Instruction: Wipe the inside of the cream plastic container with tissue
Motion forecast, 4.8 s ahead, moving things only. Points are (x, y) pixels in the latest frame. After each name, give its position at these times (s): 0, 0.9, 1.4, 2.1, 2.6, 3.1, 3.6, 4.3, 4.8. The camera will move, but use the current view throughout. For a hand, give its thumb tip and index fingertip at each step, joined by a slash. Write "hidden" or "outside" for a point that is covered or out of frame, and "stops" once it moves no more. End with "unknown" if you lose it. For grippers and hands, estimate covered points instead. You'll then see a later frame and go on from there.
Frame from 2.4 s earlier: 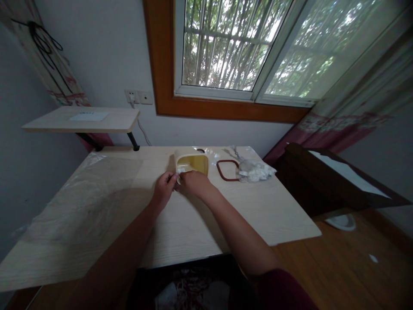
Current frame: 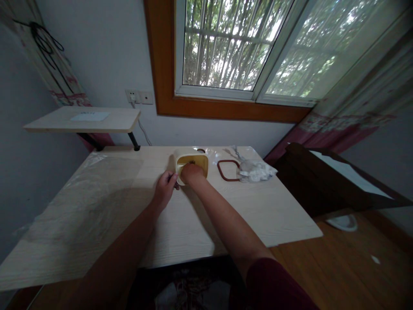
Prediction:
folded white tissue: hidden hidden (178, 170) (180, 173) (194, 173) (183, 176) (195, 172) (183, 176) (196, 173)

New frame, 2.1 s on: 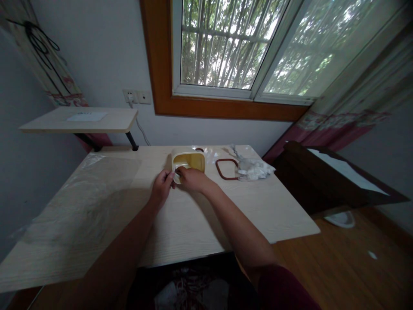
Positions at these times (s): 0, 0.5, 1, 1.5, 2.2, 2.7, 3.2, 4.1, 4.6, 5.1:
folded white tissue: (177, 172) (192, 172) (180, 175) (192, 171) (181, 176) (194, 172) (187, 174) (190, 174) (186, 175) (191, 172)
right hand: (179, 178)/(178, 172) (200, 188)/(192, 176) (185, 193)/(179, 179) (198, 187)/(194, 177) (185, 194)/(181, 178) (199, 187)/(195, 176) (188, 191)/(185, 177) (194, 191)/(190, 177) (191, 191)/(186, 178) (193, 185)/(191, 177)

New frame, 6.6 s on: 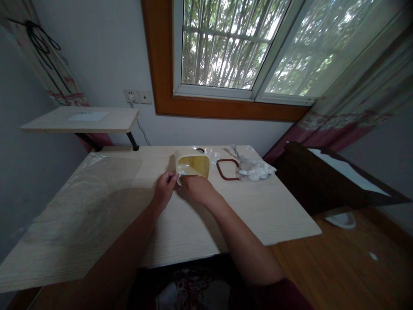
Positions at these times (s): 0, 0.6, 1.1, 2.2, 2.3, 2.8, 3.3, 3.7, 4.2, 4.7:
folded white tissue: (179, 178) (190, 170) (179, 174) hidden hidden hidden hidden (179, 169) (183, 181) (194, 175)
right hand: (180, 186)/(183, 183) (188, 181)/(191, 179) (180, 178)/(182, 177) (186, 172)/(190, 167) (186, 173)/(190, 170) (183, 173)/(186, 169) (178, 173)/(179, 168) (180, 175)/(179, 170) (190, 185)/(185, 181) (205, 189)/(199, 180)

